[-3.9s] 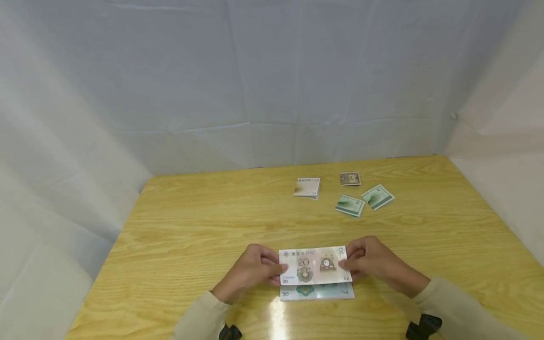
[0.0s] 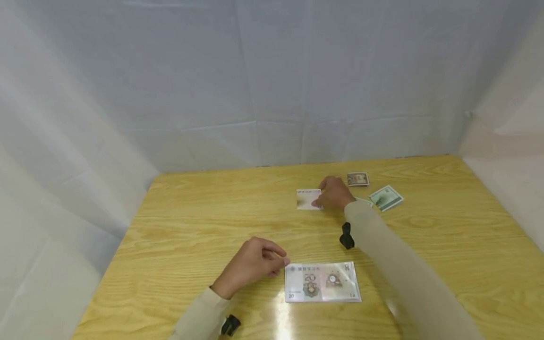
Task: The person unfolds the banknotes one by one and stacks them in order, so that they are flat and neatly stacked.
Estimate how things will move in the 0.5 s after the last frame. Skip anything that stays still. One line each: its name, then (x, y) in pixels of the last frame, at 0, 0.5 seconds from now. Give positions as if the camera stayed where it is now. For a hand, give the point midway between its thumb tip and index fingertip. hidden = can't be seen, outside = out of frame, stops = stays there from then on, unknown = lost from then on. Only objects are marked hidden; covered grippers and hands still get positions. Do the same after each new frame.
pinkish 20 banknote: (309, 199) (306, 212)

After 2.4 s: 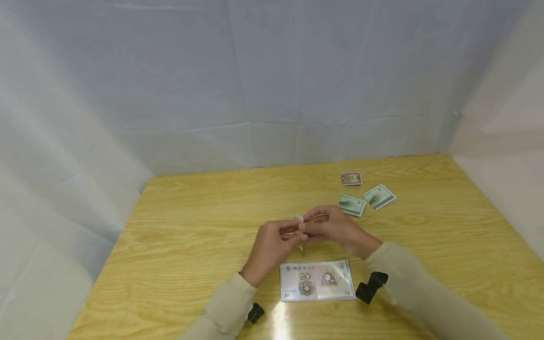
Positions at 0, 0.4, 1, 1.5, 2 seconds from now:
pinkish 20 banknote: (301, 232) (301, 233) (304, 236) (309, 240) (313, 250)
left hand: (298, 227) (296, 229) (284, 230) (278, 234) (276, 245)
right hand: (294, 222) (295, 223) (306, 222) (318, 224) (326, 235)

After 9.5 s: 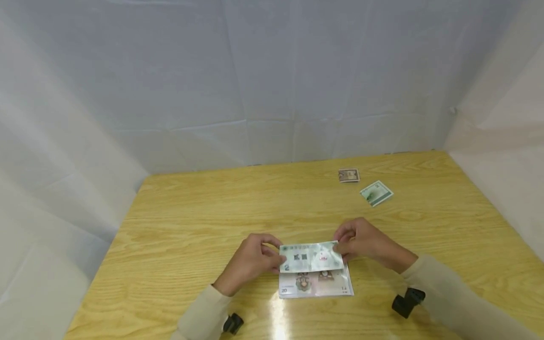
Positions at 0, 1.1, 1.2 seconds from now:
green 2 banknote: (311, 257) (311, 273) (312, 273)
left hand: (278, 251) (279, 270) (279, 268)
right hand: (323, 244) (326, 261) (327, 261)

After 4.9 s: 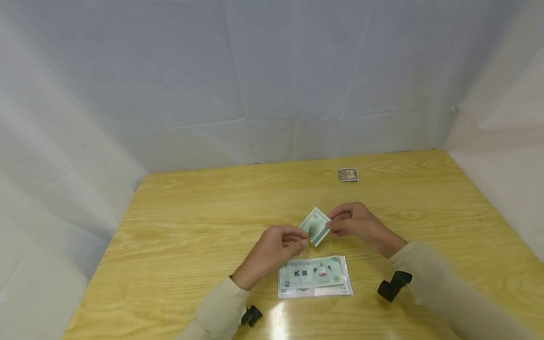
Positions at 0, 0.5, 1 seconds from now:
green 2 banknote: (315, 227) (309, 230) (306, 237)
left hand: (300, 237) (302, 230) (300, 226)
right hand: (319, 219) (303, 228) (297, 234)

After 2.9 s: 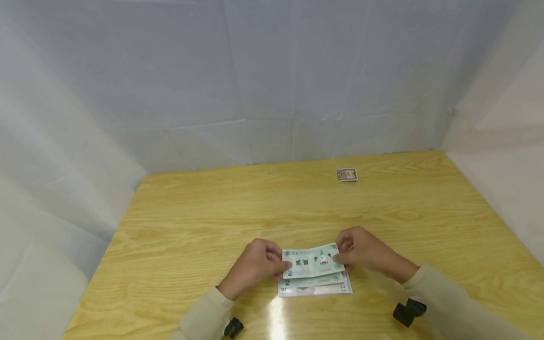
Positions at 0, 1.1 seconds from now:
left hand: (281, 262) (278, 274)

